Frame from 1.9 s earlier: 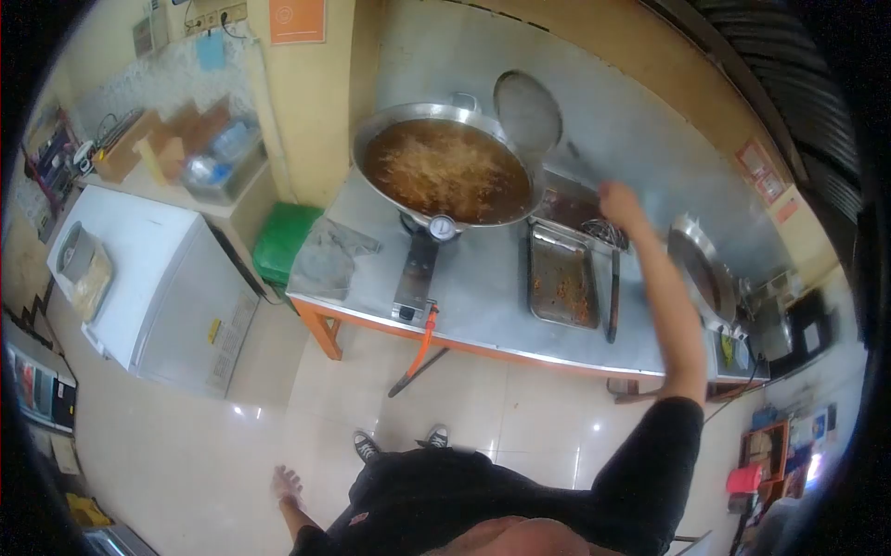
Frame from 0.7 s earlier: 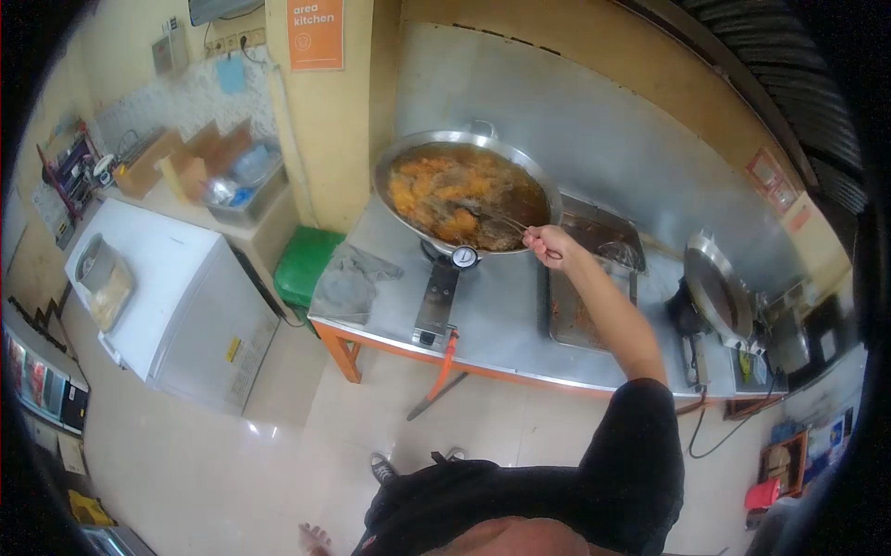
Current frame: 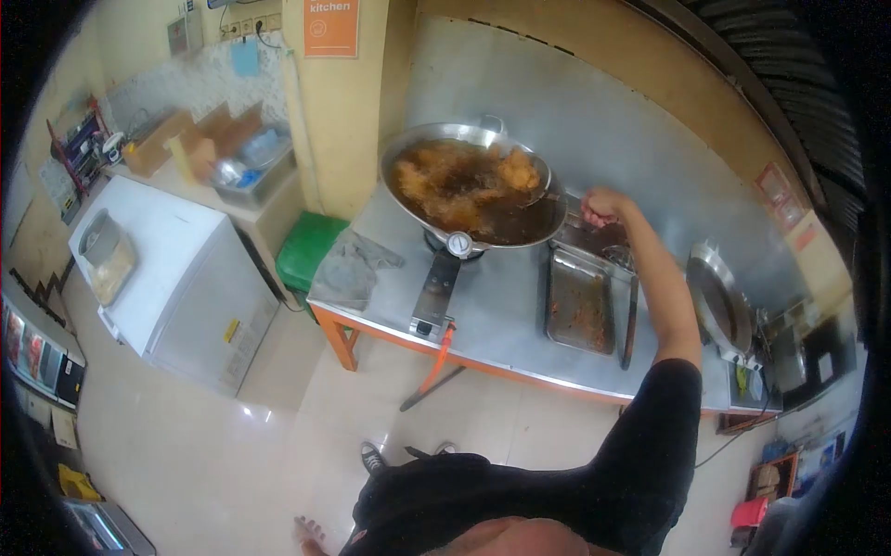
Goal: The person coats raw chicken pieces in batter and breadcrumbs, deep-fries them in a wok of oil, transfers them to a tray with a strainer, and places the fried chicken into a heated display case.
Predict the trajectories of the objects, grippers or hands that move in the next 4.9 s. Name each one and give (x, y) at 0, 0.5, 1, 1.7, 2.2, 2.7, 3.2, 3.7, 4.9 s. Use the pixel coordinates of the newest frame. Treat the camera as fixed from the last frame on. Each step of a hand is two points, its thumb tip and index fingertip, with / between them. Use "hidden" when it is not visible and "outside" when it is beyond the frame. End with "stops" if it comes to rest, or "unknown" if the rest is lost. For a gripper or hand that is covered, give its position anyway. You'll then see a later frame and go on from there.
long-handled wire mesh strainer: (522, 178) (513, 163) (520, 157) (493, 174) (474, 185) (444, 179) (456, 174) (430, 180) (420, 186)
smaller batch of fried chicken pieces: hidden hidden hidden hidden hidden (440, 161) (440, 171) (425, 171) (419, 174)
left hand: (296, 513)/(307, 514) (296, 518)/(306, 519) (304, 518)/(314, 518) (304, 513)/(314, 514) (292, 502)/(303, 502) (297, 505)/(308, 504) (311, 519)/(321, 519) (297, 499)/(308, 497) (317, 513)/(327, 514)
right hand: (589, 208)/(587, 212) (587, 169)/(587, 174) (598, 179)/(597, 183) (553, 214)/(552, 219) (549, 209)/(547, 215) (499, 210)/(500, 210) (522, 220)/(526, 226) (515, 216)/(516, 222) (516, 233)/(521, 238)

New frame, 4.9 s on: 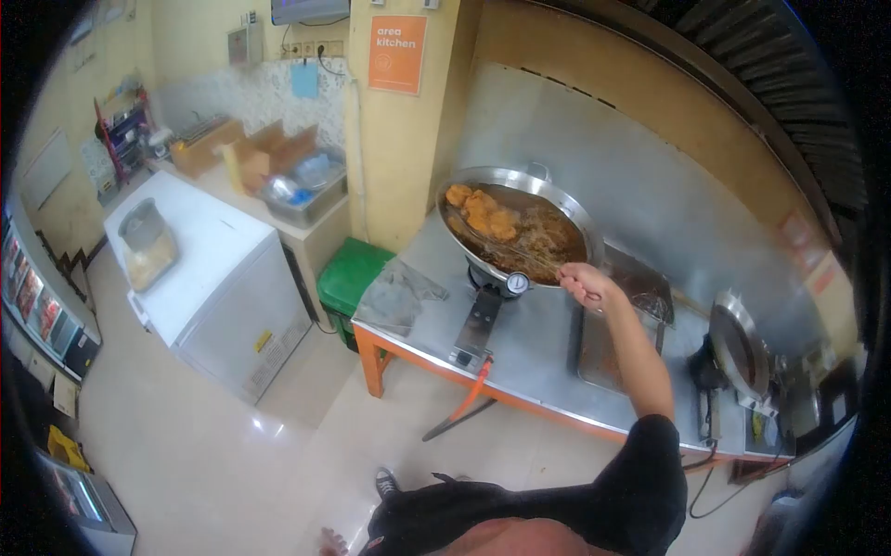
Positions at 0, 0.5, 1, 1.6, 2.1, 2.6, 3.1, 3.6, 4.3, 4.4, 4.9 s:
long-handled wire mesh strainer: (482, 224) (510, 219) (549, 225) (564, 196) (573, 131) (532, 214) (534, 151) (515, 155) (508, 140) (503, 146) (496, 193)
smaller batch of fried chicken pieces: (482, 213) (504, 208) (542, 214) (556, 185) (569, 126) (529, 210) (529, 147) (507, 152) (503, 136) (498, 142) (489, 189)
left hand: (329, 526)/(337, 528) (312, 508)/(322, 510) (298, 496)/(308, 501) (310, 503)/(318, 505) (306, 502)/(316, 505) (304, 504)/(314, 505) (309, 508)/(319, 511) (311, 508)/(318, 510) (305, 503)/(316, 506) (307, 503)/(318, 507) (298, 500)/(308, 502)
right hand: (564, 272)/(568, 277) (560, 282)/(567, 290) (575, 321)/(582, 329) (600, 282)/(605, 287) (617, 224)/(620, 229) (596, 253)/(597, 253) (604, 222)/(608, 226) (602, 222)/(600, 222) (598, 220)/(605, 226) (598, 222)/(606, 230) (578, 241)/(581, 245)

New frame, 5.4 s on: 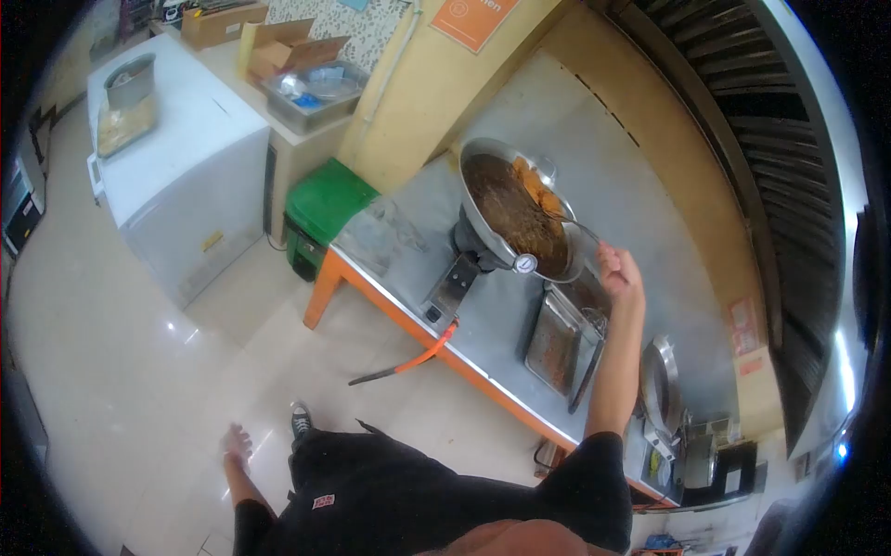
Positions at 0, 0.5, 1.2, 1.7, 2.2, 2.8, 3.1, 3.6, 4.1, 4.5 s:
long-handled wire mesh strainer: (536, 193) (608, 143) (610, 141) (584, 195) (621, 314) (591, 343) (608, 349) (608, 356) (616, 361) (624, 321)
smaller batch of fried chicken pieces: (535, 188) (602, 138) (605, 135) (568, 182) (604, 310) (565, 340) (555, 350) stops
left hand: (231, 425)/(241, 428) (239, 431)/(249, 435) (235, 440)/(246, 442) (235, 435)/(245, 441) (242, 435)/(247, 440) (257, 403)/(260, 409) (258, 411)/(260, 419) (295, 402)/(296, 409) (320, 401)/(317, 409) (327, 401)/(326, 408)
right hand: (607, 244)/(605, 243) (646, 231)/(650, 236) (647, 228)/(647, 227) (633, 270)/(634, 270) (633, 377)/(633, 382) (593, 407)/(590, 409) (596, 418)/(596, 418) (571, 431)/(572, 429) (572, 441)/(573, 442) (586, 386)/(585, 390)

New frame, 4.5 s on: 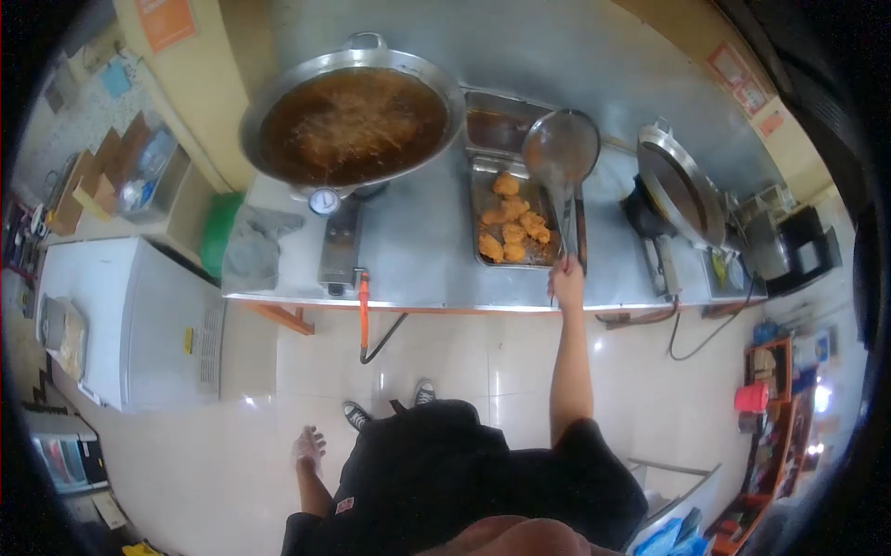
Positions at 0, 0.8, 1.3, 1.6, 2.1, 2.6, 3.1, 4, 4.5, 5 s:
long-handled wire mesh strainer: (561, 149) (539, 106) (396, 40) (380, 110) (306, 174) (312, 160) (342, 126) (372, 90) (348, 80) (322, 108)
larger batch of fried chicken pieces: hidden hidden (336, 128) (336, 128) (311, 136) (314, 120) (309, 109) (331, 108) (323, 108) (320, 116)
left hand: (307, 427)/(317, 429) (310, 470)/(322, 469) (289, 465)/(300, 463) (291, 479)/(303, 476) (300, 487)/(311, 484) (295, 487)/(305, 483) (317, 498)/(328, 494) (306, 496)/(317, 492) stops
right hand: (557, 263)/(558, 270) (568, 184)/(569, 184) (501, 115)/(503, 108) (475, 151)/(472, 160) (416, 163)/(403, 171) (467, 146)/(455, 152) (416, 147)/(408, 152) (452, 105)/(453, 111) (436, 94)/(432, 99) (416, 138)/(417, 139)

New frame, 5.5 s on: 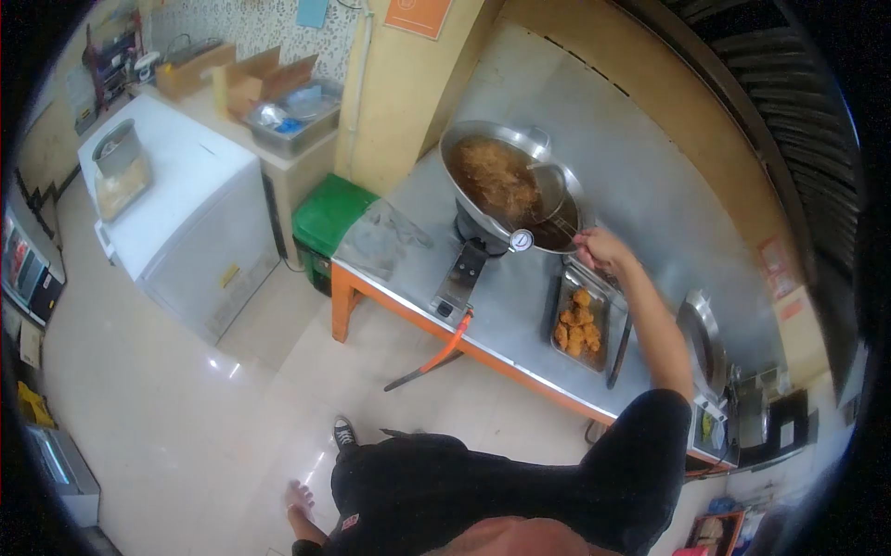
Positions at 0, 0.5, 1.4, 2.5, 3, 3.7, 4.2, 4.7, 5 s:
long-handled wire mesh strainer: (540, 192) (489, 190) (552, 177) (483, 185) (489, 173) (549, 187) (549, 197) (531, 187) (551, 188)
larger batch of fried chicken pieces: (494, 175) (488, 171) (519, 173) (484, 169) (490, 163) (539, 178) (545, 192) (533, 180) (546, 182)
left hand: (294, 481)/(300, 482) (291, 467)/(298, 469) (307, 488)/(314, 488) (299, 472)/(303, 473) (300, 471)/(308, 471) (302, 464)/(304, 466) (293, 460)/(299, 461) (306, 475)/(313, 476) (295, 453)/(300, 454)
right hand: (578, 237)/(573, 240) (564, 224)/(555, 226) (606, 209)/(604, 211) (574, 222)/(564, 224) (554, 217)/(547, 213) (571, 237)/(575, 240) (583, 244)/(589, 249) (569, 231)/(573, 235) (565, 248)/(569, 255)

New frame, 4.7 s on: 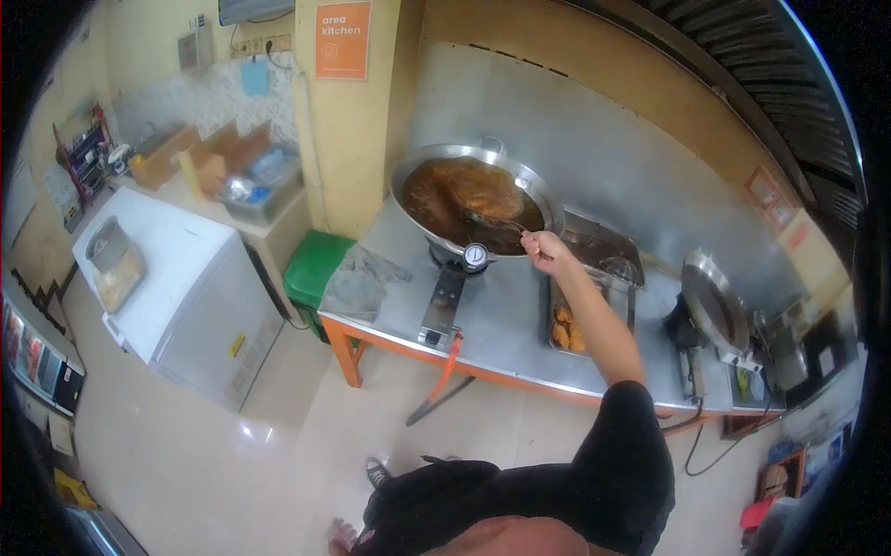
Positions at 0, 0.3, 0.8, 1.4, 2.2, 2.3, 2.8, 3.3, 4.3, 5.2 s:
long-handled wire mesh strainer: (476, 199) (493, 195) (496, 207) (498, 213) (491, 213) (491, 214) (498, 147) (460, 206) (527, 184) (616, 286)
larger batch of fried chicken pieces: (482, 190) (491, 190) (496, 203) (497, 206) (491, 206) (491, 207) (497, 142) (461, 200) (526, 178) (606, 288)
left hand: (336, 517)/(343, 517) (318, 497)/(325, 498) (296, 507)/(303, 511) (286, 483)/(293, 487) (292, 489)/(299, 492) (292, 489)/(299, 492) (294, 493)/(302, 497) (303, 494)/(308, 498) (323, 485)/(329, 488) (359, 467)/(362, 470)
right hand: (526, 232)/(530, 235) (524, 250)/(528, 257) (518, 311)/(526, 316) (512, 323)/(522, 329) (511, 324)/(517, 331) (511, 323)/(518, 330) (536, 251)/(540, 259) (516, 254)/(519, 253) (586, 254)/(594, 261) (656, 345)/(657, 345)

